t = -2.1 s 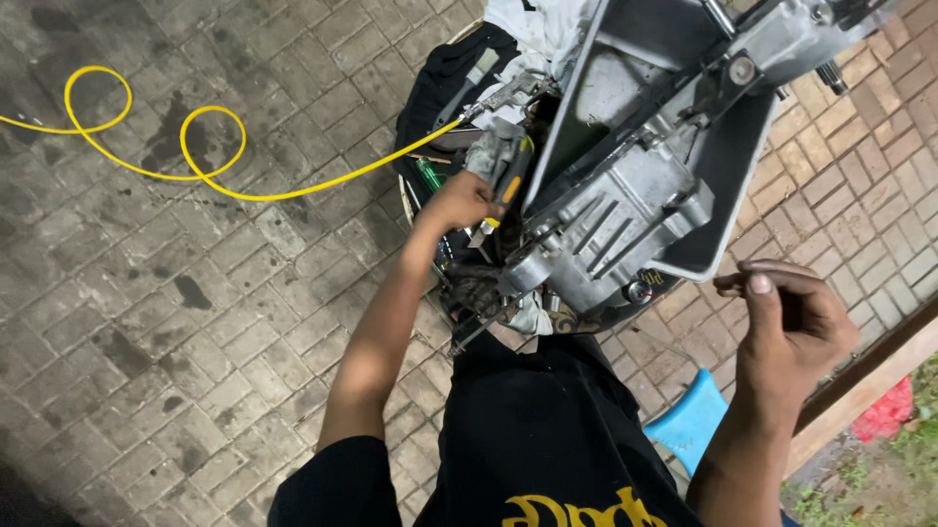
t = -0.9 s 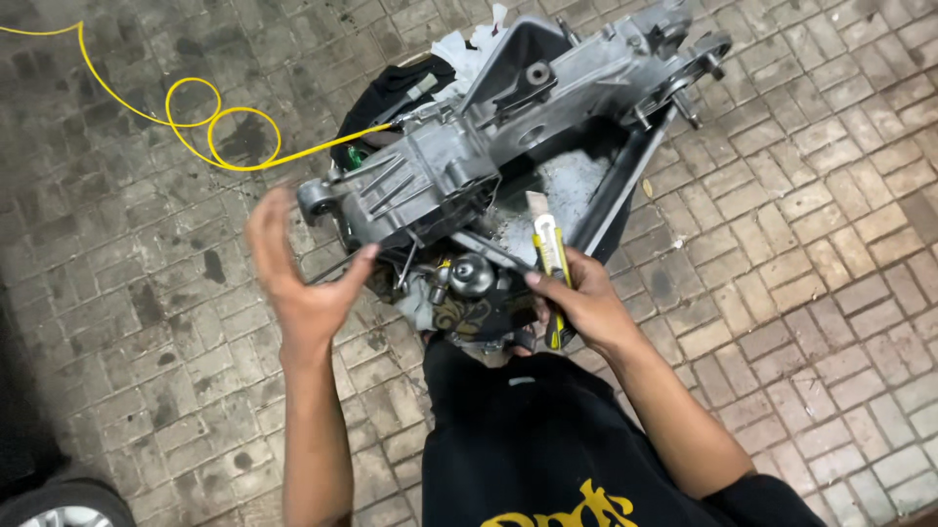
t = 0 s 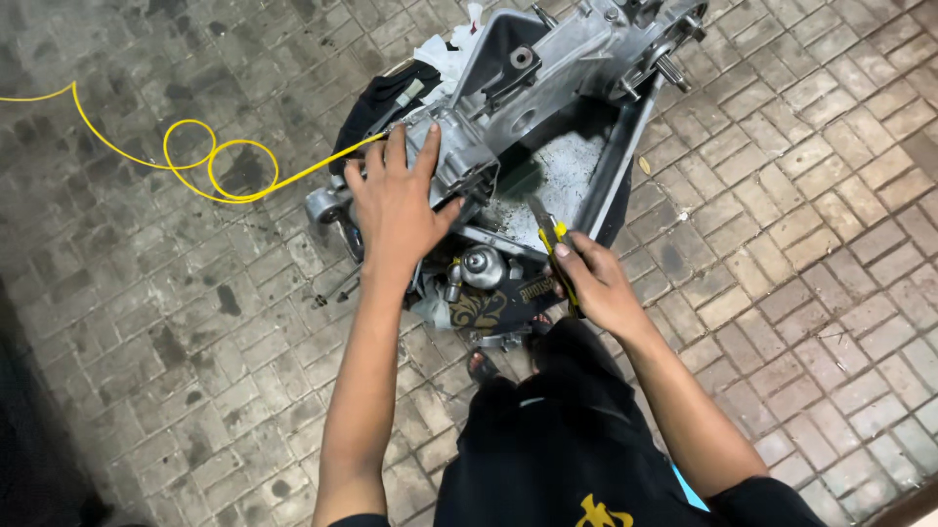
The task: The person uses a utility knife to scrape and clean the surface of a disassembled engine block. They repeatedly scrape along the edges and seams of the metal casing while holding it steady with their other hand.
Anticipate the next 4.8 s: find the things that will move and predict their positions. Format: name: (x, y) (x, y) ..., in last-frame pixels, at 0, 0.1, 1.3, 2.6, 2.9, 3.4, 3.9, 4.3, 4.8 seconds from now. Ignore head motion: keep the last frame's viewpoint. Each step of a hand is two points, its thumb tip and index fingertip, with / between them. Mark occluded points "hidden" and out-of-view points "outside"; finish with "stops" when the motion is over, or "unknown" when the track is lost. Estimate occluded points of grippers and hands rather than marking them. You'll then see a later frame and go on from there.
yellow and grey utility knife: (558, 255) (551, 254) (537, 203) (518, 242) (525, 240) (523, 225) (543, 215) (547, 201) (549, 199)
right hand: (557, 249)/(548, 266) (549, 250)/(539, 257) (533, 204)/(524, 209) (519, 205)/(496, 230) (512, 213)/(518, 233) (533, 222)/(513, 224) (536, 228)/(541, 198) (551, 223)/(555, 191) (543, 213)/(540, 208)

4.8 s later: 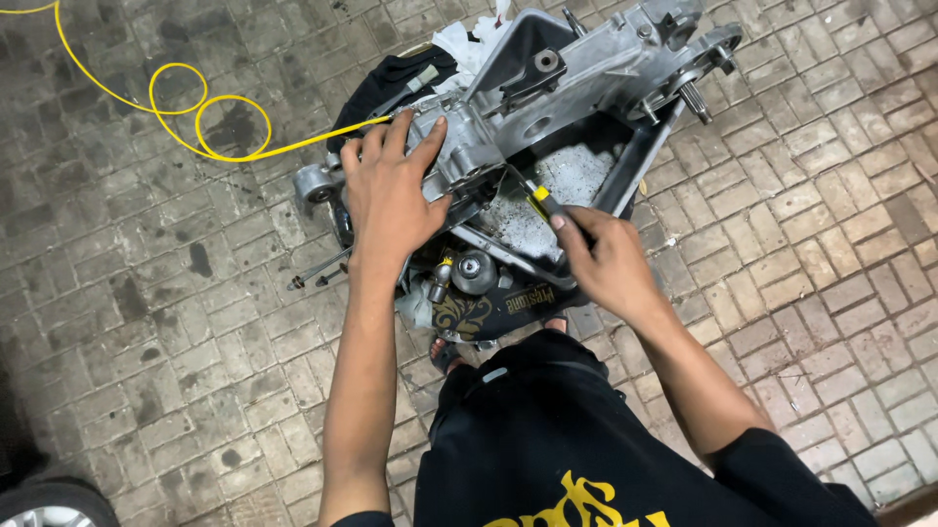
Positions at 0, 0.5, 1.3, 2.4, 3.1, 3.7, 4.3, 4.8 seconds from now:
yellow and grey utility knife: (554, 214) (540, 237) (536, 244) (546, 223) (539, 229) (542, 225) (550, 219) (553, 218)
right hand: (547, 227)/(543, 221) (549, 217)/(535, 246) (539, 224)/(531, 259) (526, 250)/(544, 229) (527, 249)/(525, 248) (530, 245)/(527, 208) (546, 245)/(546, 197) (542, 235)/(550, 197)

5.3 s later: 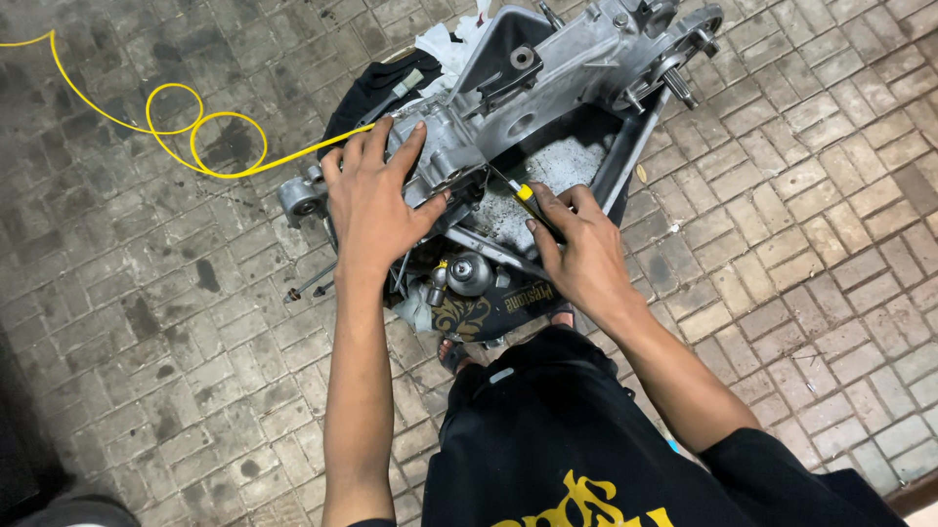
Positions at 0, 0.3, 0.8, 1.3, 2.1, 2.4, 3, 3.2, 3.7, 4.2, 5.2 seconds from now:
yellow and grey utility knife: (539, 212) (537, 214) (532, 230) (536, 217) (523, 231) (531, 227) (522, 232) (512, 232) (515, 229) (505, 230) (526, 223)
right hand: (533, 228)/(532, 194) (526, 233)/(527, 196) (526, 232)/(517, 203) (524, 223)/(525, 197) (522, 228)/(519, 202) (527, 230)/(523, 207) (511, 234)/(526, 198) (505, 233)/(517, 200) (508, 232)/(518, 204) (499, 237)/(508, 209) (516, 233)/(519, 203)

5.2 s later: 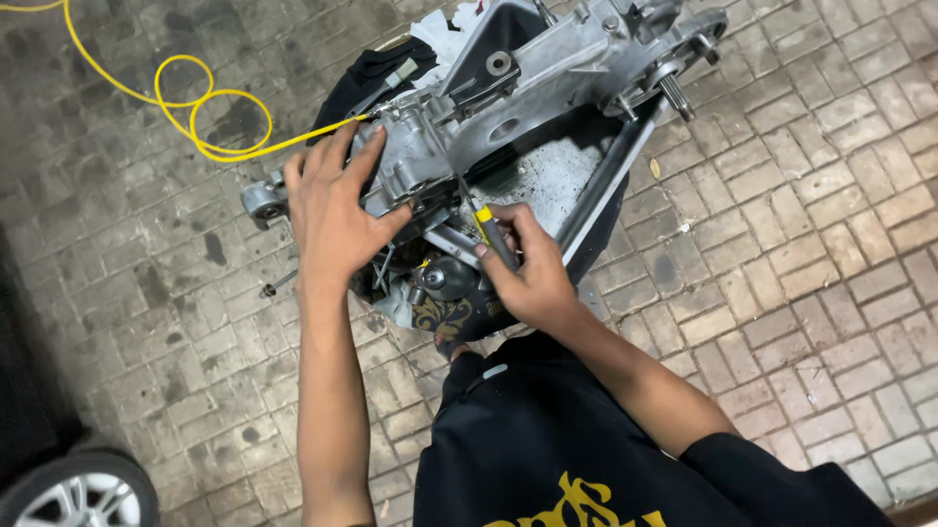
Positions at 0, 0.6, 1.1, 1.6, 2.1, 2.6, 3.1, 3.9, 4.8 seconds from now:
yellow and grey utility knife: (495, 239) (523, 221) (499, 234) (493, 256) (469, 261) (469, 256) (460, 275) (470, 265) (465, 262)
silver metal engine casing: (484, 120) (517, 106) (507, 114) (498, 124) (487, 138) (481, 167) (473, 171) (474, 162) (470, 162)
left hand: (407, 210)/(385, 136) (441, 188)/(374, 115) (415, 203)/(369, 130) (416, 207)/(364, 139) (415, 211)/(368, 142) (336, 219)/(352, 144) (327, 224)/(346, 152) (344, 208)/(362, 163) (348, 208)/(364, 167)
right hand: (483, 249)/(489, 217) (516, 234)/(506, 206) (489, 246)/(492, 218) (487, 260)/(481, 223) (459, 259)/(452, 222) (454, 254)/(449, 221) (450, 284)/(446, 249) (458, 266)/(460, 225) (451, 257)/(464, 206)

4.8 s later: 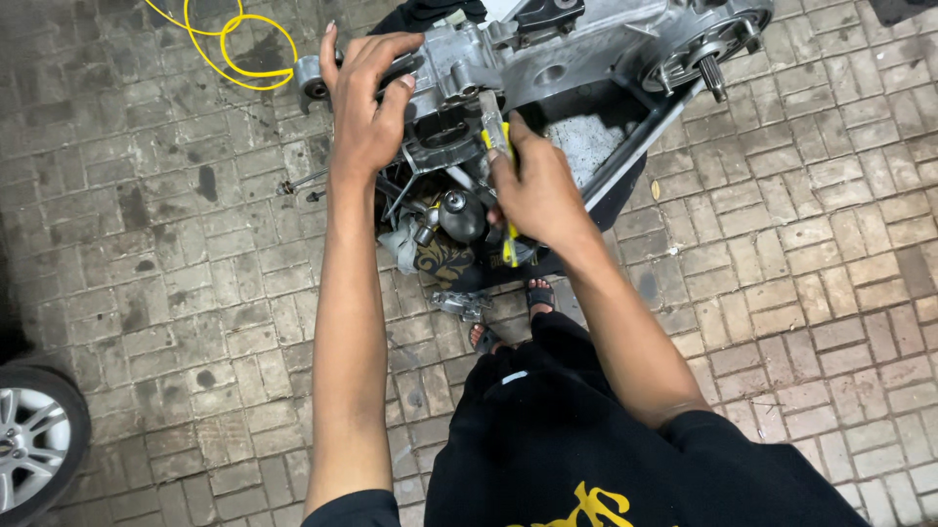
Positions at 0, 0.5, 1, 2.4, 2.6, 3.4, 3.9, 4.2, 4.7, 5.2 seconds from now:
yellow and grey utility knife: (500, 168) (523, 172) (526, 165) (511, 160) (502, 164) (496, 163) (495, 158) (493, 170) (497, 170) (521, 177)
left hand: (405, 79)/(427, 47) (434, 93)/(431, 50) (482, 107)/(432, 63) (410, 101)/(441, 89) (413, 87)/(444, 88) (415, 73)/(444, 85) (412, 74)/(444, 85) (412, 73)/(444, 85) (416, 91)/(440, 88) (453, 110)/(439, 83)
right hand: (490, 156)/(510, 115) (514, 163)/(506, 123) (515, 156)/(504, 145) (501, 165)/(505, 122) (488, 165)/(485, 135) (490, 175)/(491, 128) (482, 163)/(490, 137) (478, 162)/(470, 167) (485, 166)/(477, 170) (508, 172)/(503, 175)

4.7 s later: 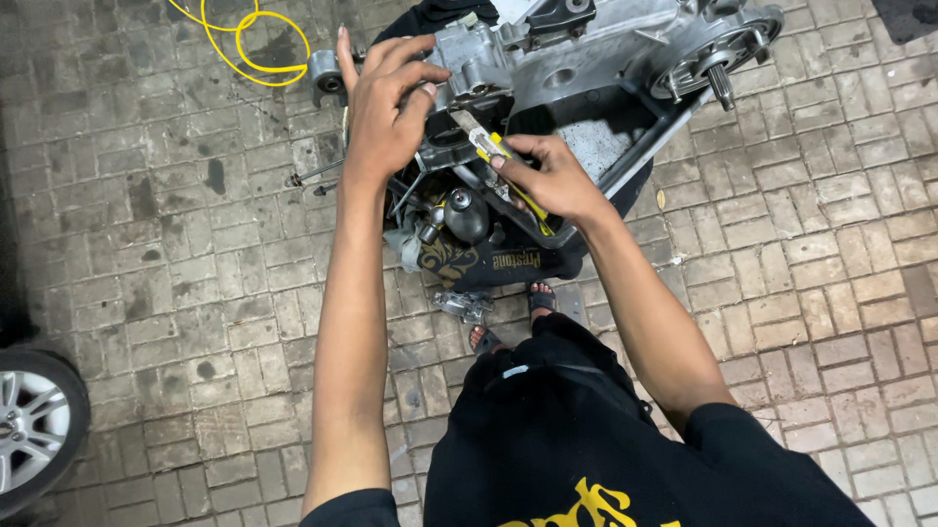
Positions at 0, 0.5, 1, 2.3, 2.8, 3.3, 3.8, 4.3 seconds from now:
yellow and grey utility knife: (504, 170) (527, 177) (522, 165) (498, 176) (515, 194) (483, 184) (451, 171) (433, 173)
silver metal engine casing: (542, 64) (542, 63) (543, 66) (542, 63) (540, 64) (543, 60) (519, 57) (495, 56)
left hand: (427, 89)/(451, 87) (462, 109)/(450, 82) (461, 114)/(450, 81) (446, 119)/(449, 81) (394, 53)/(416, 76) (368, 54)/(364, 48) (348, 53)/(344, 42) (342, 53)/(336, 42)
right hand: (492, 166)/(484, 169) (515, 172)/(509, 175) (506, 166)/(494, 156) (483, 158)/(477, 175) (507, 179)/(491, 183) (471, 195)/(472, 158) (439, 186)/(449, 151) (420, 176)/(431, 166)

